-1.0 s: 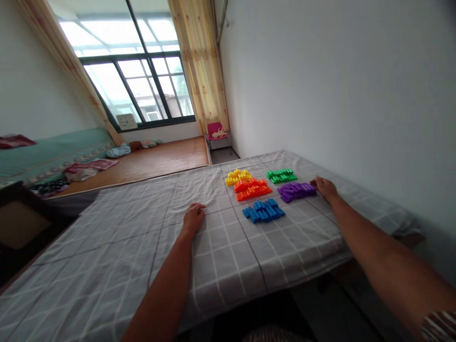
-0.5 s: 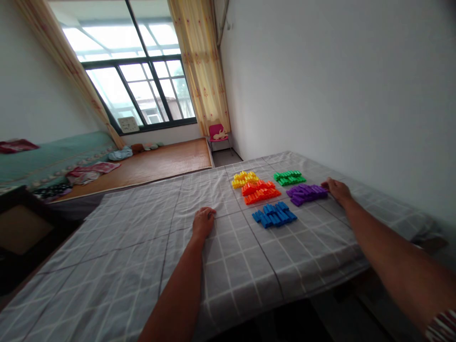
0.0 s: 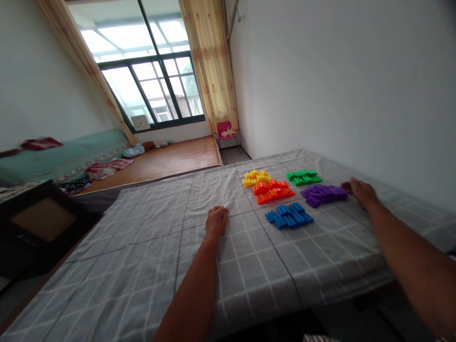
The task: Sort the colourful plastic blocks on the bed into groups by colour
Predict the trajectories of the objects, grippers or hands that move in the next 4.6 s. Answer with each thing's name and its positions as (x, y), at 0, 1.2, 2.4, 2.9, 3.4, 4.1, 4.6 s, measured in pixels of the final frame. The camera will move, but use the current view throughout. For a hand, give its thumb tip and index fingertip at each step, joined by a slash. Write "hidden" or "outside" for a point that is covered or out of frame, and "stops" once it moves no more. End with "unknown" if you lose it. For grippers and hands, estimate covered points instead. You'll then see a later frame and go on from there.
bunch of purple blocks: (324, 195) (267, 200) (203, 215) (203, 215) (203, 215) (203, 215) hidden
bunch of blue blocks: (289, 216) (289, 216) (289, 216) (251, 212) (226, 205) (226, 205) hidden
bunch of green blocks: (304, 178) (304, 178) (304, 178) (304, 178) (297, 177) (280, 185) (242, 200)
bunch of orange blocks: (273, 192) (273, 192) (273, 192) (273, 192) (273, 192) (260, 192) (243, 212)
left hand: (224, 215)/(228, 213) (259, 221)/(254, 199) (191, 208)/(194, 204) (246, 221)/(251, 215) (268, 241)/(274, 230) (253, 203)/(250, 185) (221, 202)/(225, 194)
right hand: (350, 180)/(343, 187) (278, 210)/(267, 194) (292, 208)/(281, 194) (256, 220)/(247, 206) (291, 177)/(290, 168) (291, 192)/(275, 178) (234, 203)/(227, 187)

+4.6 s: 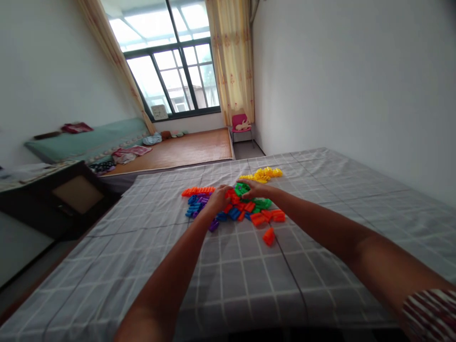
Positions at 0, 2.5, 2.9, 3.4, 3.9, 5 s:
bunch of yellow blocks: (262, 175) (219, 202) hidden hidden hidden hidden
pile of mixed colourful blocks: hidden (224, 210) (230, 213) (228, 216) (234, 216) (238, 207)
left hand: (228, 197)/(234, 189) (208, 194)/(210, 199) (247, 197)/(248, 198) (200, 180)/(199, 185) (239, 189)/(238, 191) (236, 227)/(233, 206)
right hand: (242, 199)/(237, 182) (251, 212)/(245, 197) (260, 194)/(258, 192) (264, 187)/(261, 190) (263, 189)/(261, 190) (253, 220)/(248, 213)

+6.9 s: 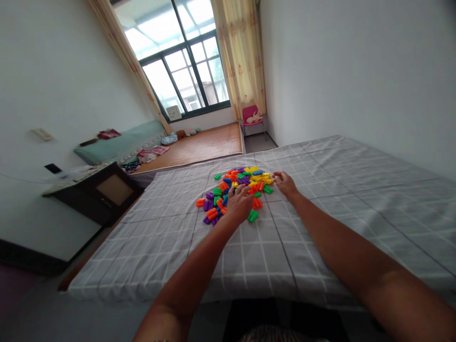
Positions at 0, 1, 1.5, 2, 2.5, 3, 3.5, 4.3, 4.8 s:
pile of mixed colourful blocks: (235, 192) (235, 193) (233, 193) (233, 193) (233, 193) (233, 193) (233, 193) (226, 199) (227, 198)
orange plastic block: hidden hidden (267, 184) (280, 179) (291, 175) stops
left hand: (254, 201)/(257, 200) (211, 189)/(215, 190) (211, 189)/(216, 191) (211, 188)/(216, 191) (211, 189)/(215, 191) (211, 188)/(215, 191) (210, 189)/(215, 191) (201, 186)/(208, 186) (202, 188)/(210, 190)
right hand: (276, 177)/(274, 174) (268, 181)/(267, 178) (266, 183)/(267, 184) unknown

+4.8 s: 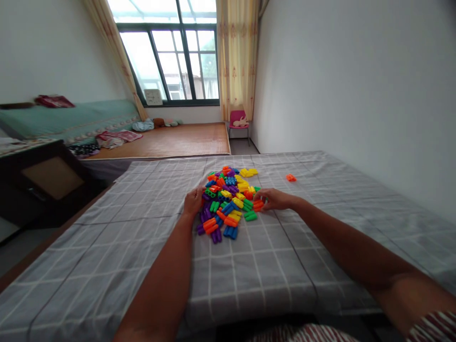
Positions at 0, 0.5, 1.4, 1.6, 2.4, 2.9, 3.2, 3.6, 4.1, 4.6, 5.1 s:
orange plastic block: (259, 204) (302, 176) (296, 178) stops
orange plastic block: hidden hidden hidden hidden hidden hidden hidden (245, 198) (244, 198) (276, 188) (284, 174)
right hand: (261, 212)/(255, 204) (298, 176)/(302, 175) unknown

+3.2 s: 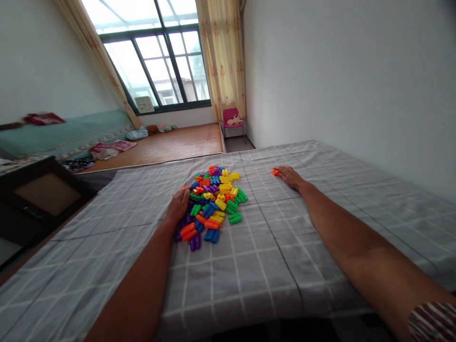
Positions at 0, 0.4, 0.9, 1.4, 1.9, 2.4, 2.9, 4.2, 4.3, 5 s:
orange plastic block: hidden (231, 197) (229, 198) (264, 184) (271, 168) (298, 166) (300, 167) (291, 173) stops
orange plastic block: (212, 224) (212, 224) (212, 224) (212, 224) (212, 224) (212, 224) (212, 224) (211, 227) (211, 229) (264, 185)
right hand: (278, 173)/(272, 170) (282, 172)/(277, 165) (226, 205)/(228, 203) (264, 179)/(263, 182) (268, 172)/(268, 167) (294, 168)/(296, 168) (296, 170)/(296, 168) (211, 238)/(202, 230) (211, 244)/(203, 234) (268, 175)/(269, 175)

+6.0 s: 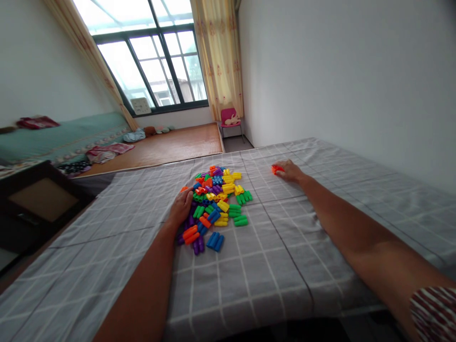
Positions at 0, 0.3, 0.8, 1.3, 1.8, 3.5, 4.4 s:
blue plastic block: (214, 217) (214, 217) (220, 216) (258, 182) stops
left hand: (192, 193)/(195, 189) (192, 193)/(195, 189) (193, 193)/(197, 189) (193, 193)/(196, 189) (193, 193)/(197, 188) (177, 190)/(187, 195) (183, 191)/(189, 198)
right hand: (276, 172)/(272, 167) (263, 173)/(258, 170) (220, 223)/(217, 213) (250, 185)/(252, 181) (225, 221)/(217, 215) (188, 197)/(189, 195) (267, 171)/(272, 172)

